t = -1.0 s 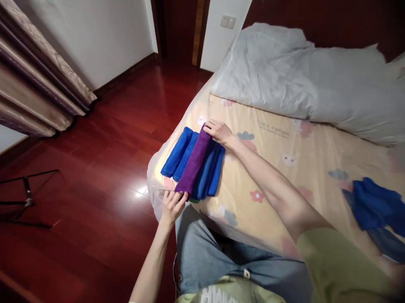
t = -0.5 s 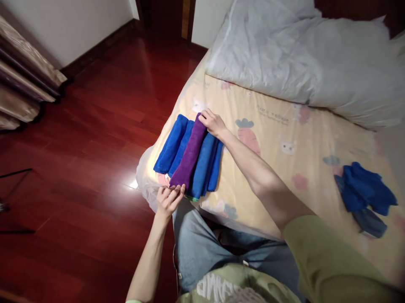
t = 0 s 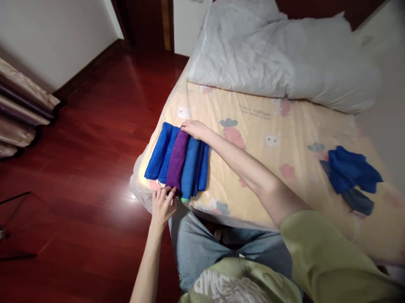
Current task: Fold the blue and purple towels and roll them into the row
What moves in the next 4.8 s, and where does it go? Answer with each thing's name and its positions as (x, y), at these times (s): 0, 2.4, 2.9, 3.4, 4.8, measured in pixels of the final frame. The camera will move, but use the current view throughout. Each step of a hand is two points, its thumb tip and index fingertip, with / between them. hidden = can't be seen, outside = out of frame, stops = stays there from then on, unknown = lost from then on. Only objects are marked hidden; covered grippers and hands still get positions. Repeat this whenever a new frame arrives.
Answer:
purple towel: (177, 160) (200, 148) stops
long blue towel: (352, 170) (362, 196) (385, 223) (351, 255) (275, 223)
left hand: (172, 196)/(176, 188) (272, 195)/(268, 198) (274, 207)/(268, 206) unknown
right hand: (189, 132)/(181, 132) (316, 241)/(308, 230) (374, 268)/(371, 260) outside (274, 232)/(268, 228)

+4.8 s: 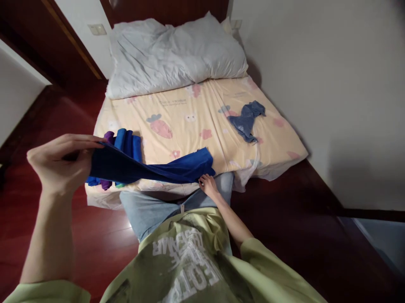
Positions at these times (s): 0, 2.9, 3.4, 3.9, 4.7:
long blue towel: (155, 170) hidden (193, 147) (196, 144) (194, 143)

